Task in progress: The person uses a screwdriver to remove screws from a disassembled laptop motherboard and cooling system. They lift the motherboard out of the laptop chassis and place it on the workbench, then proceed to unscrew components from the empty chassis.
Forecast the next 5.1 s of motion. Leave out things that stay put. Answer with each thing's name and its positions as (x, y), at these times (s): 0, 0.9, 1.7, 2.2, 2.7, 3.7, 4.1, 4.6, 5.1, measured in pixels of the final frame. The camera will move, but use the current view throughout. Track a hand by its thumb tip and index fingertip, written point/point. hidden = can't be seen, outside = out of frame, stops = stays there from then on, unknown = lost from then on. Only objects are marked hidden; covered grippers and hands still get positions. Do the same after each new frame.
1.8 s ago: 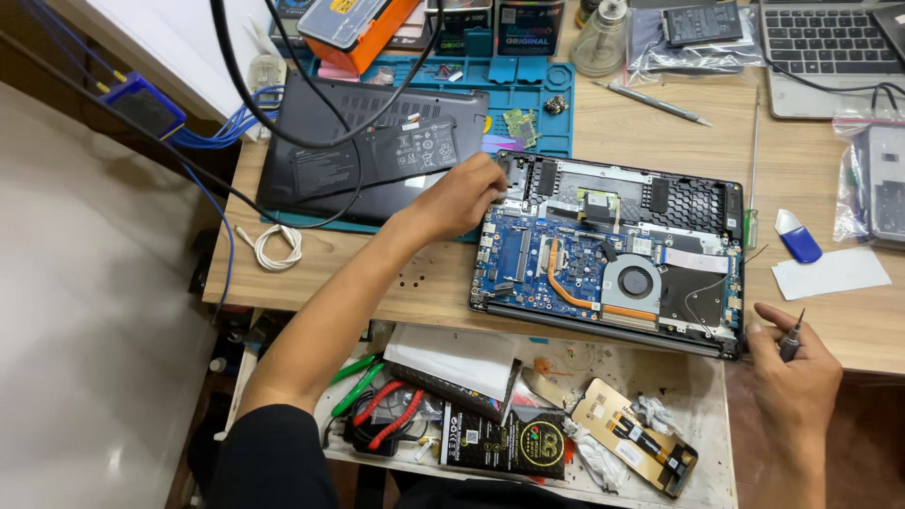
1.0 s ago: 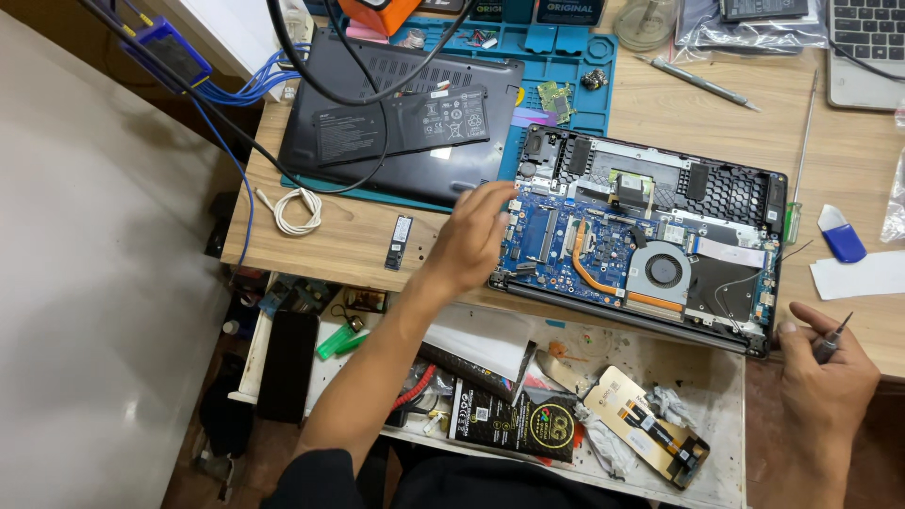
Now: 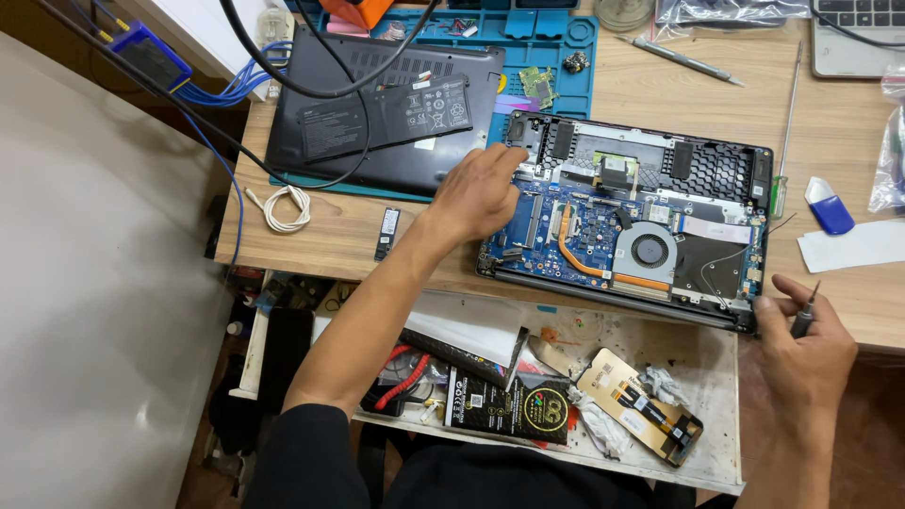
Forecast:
precision screwdriver with red cap: (805, 314) (798, 320) (816, 317) (815, 308) (817, 309) (746, 290) (748, 294) (746, 291) (733, 287)
left hand: (502, 186)/(522, 162) (518, 177)/(533, 154) (541, 208)/(533, 173) (545, 212)/(531, 184) (538, 209)/(533, 184) (536, 212)/(532, 181) (529, 212)/(530, 180) stops
right hand: (765, 299)/(776, 277) (727, 324)/(776, 278) (779, 308)/(807, 288) (782, 295)/(790, 277) (777, 291)/(777, 284) (748, 303)/(762, 295) (760, 300)/(758, 295) (747, 290)/(739, 285) (732, 287)/(732, 283)

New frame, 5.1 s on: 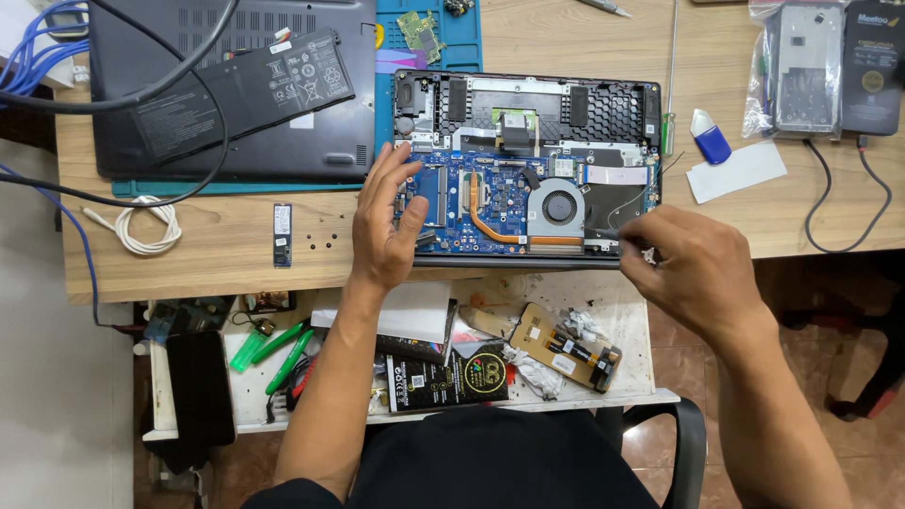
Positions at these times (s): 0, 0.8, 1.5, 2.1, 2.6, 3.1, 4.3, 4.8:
precision screwdriver with red cap: (629, 242) (606, 216) (617, 205) (625, 222) (631, 219) (674, 222) (681, 239) (675, 241)
left hand: (422, 201)/(423, 166) (423, 203)/(424, 166) (426, 203)/(427, 168) (424, 204)/(428, 172) (422, 202)/(427, 172) (545, 232)/(546, 205) (320, 239)/(314, 244) (301, 237)/(332, 212)
right hand: (629, 243)/(628, 238) (586, 230)/(614, 200) (607, 221)/(625, 196) (620, 241)/(621, 193) (628, 230)/(627, 204) (658, 226)/(674, 212) (675, 239)/(696, 225) (674, 241)/(692, 230)

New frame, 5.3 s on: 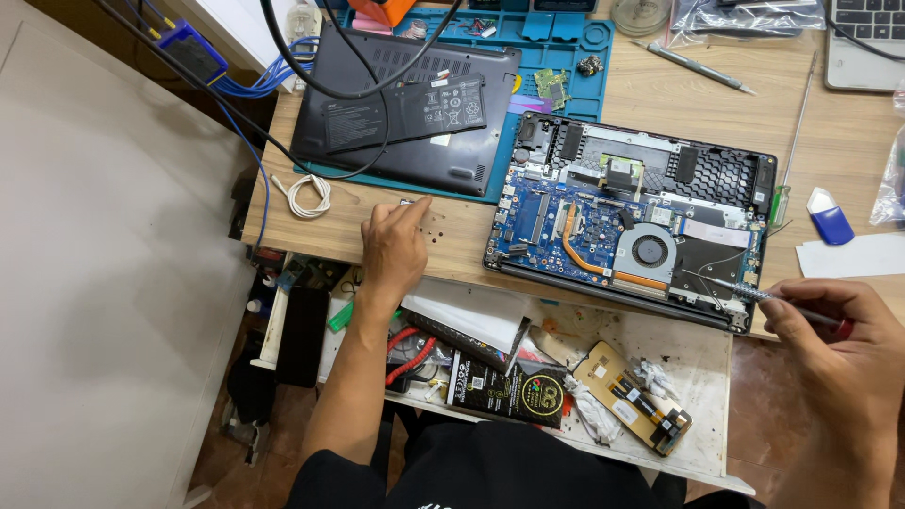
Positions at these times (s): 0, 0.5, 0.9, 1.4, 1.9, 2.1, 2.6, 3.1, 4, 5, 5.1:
precision screwdriver with red cap: (771, 300) (771, 310) (758, 305) (693, 253) (710, 249) (717, 244) (755, 258) (798, 315) (779, 285) (725, 221) (738, 222)
left hand: (410, 226)/(430, 198) (479, 227)/(485, 204) (559, 223)/(546, 181) (541, 241)/(525, 192) (537, 240)/(524, 191) (534, 239)/(523, 191) (483, 222)/(502, 189) (497, 225)/(523, 232) (513, 215)/(519, 251) (500, 221)/(507, 248) (499, 220)/(506, 248)
right hand: (770, 300)/(788, 291) (781, 307)/(793, 309) (731, 312)/(736, 293) (679, 251)/(687, 225) (685, 248)/(690, 220) (686, 247)/(691, 218) (729, 260)/(736, 242) (777, 322)/(785, 295) (760, 291)/(760, 271) (700, 216)/(700, 202) (714, 216)/(705, 205)

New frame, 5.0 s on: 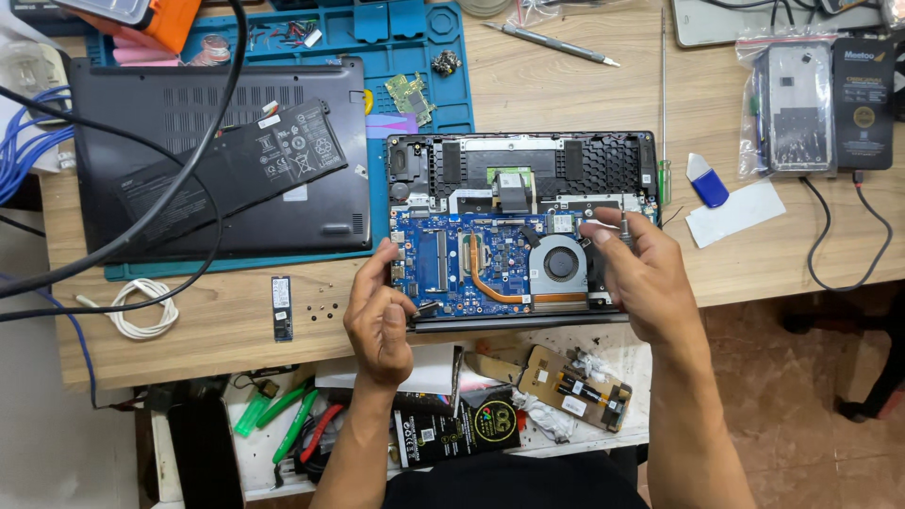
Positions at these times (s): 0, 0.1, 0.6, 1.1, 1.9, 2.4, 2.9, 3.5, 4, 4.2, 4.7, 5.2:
precision screwdriver with red cap: (625, 232) (637, 230) (649, 242) (642, 246) (608, 238) (624, 223) (642, 206) (596, 220) (603, 220) (591, 216) (589, 212) (588, 207)
right hand: (601, 233)/(596, 211) (614, 229)/(601, 213) (633, 220)/(606, 216) (626, 221)/(599, 217) (600, 243)/(594, 217) (597, 254)/(588, 241) (637, 216)/(627, 181) (605, 228)/(600, 218) (598, 221)/(597, 212) (589, 228)/(584, 219) (573, 226)/(562, 193) (582, 211)/(584, 181)

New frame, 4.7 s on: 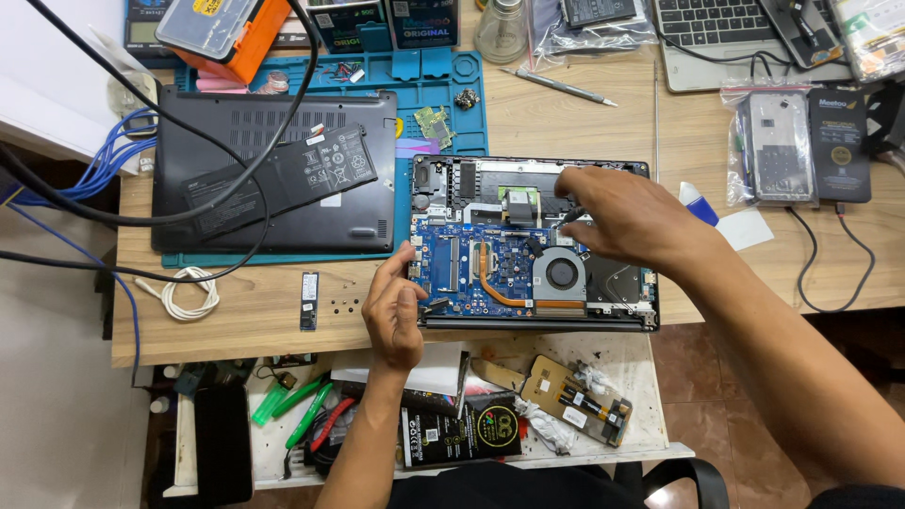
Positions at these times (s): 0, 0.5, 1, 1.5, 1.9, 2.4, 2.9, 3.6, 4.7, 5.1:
precision screwdriver with red cap: (584, 215) (583, 211) (581, 205) (582, 214) (611, 219) (540, 266) (627, 245) (602, 243) (581, 209) (585, 208)
left hand: (406, 291)/(424, 307) (405, 289)/(423, 307) (406, 289)/(425, 310) (408, 292)/(426, 311) (410, 297)/(421, 284) (477, 284)/(482, 272) (347, 301)/(337, 298) (469, 335)/(421, 257) (485, 334)/(470, 219) (486, 336)/(479, 217)
right hand: (570, 227)/(561, 200) (576, 212)/(579, 188) (585, 218)/(576, 197) (584, 229)/(573, 202) (605, 230)/(601, 212) (542, 273)/(543, 256) (635, 250)/(646, 240) (602, 242)/(589, 228) (591, 228)/(567, 232) (593, 230)/(569, 229)

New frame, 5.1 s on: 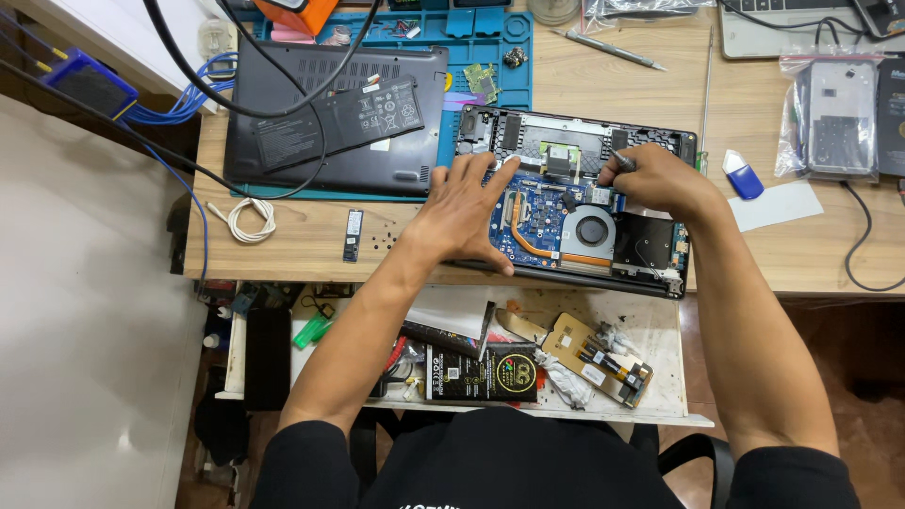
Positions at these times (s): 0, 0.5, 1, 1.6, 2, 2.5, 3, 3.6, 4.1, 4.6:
precision screwdriver with red cap: (622, 161) (620, 162) (609, 165) (608, 165) (608, 164) (606, 164) (607, 164) (642, 194) (630, 268) (647, 284)
opened laptop chassis with blue motherboard: (571, 199) (574, 200) (569, 201) (570, 200) (569, 199) (565, 199) (563, 199) (547, 190) (547, 179) (553, 183)
left hand: (513, 275)/(516, 160) (520, 276)/(519, 158) (421, 202)/(444, 191) (451, 224)/(468, 233) (435, 245)/(461, 274) (424, 252)/(457, 270) (422, 254)/(459, 273) (414, 254)/(450, 270) (421, 251)/(453, 264) (427, 252)/(458, 262)
right hand: (628, 184)/(604, 183) (624, 183)/(603, 184) (598, 183)/(622, 196) (602, 180)/(635, 190) (602, 179)/(625, 196) (601, 180)/(615, 197) (600, 179)/(617, 197) (624, 200)/(623, 200) (615, 270)/(611, 276) (647, 261)/(631, 266)

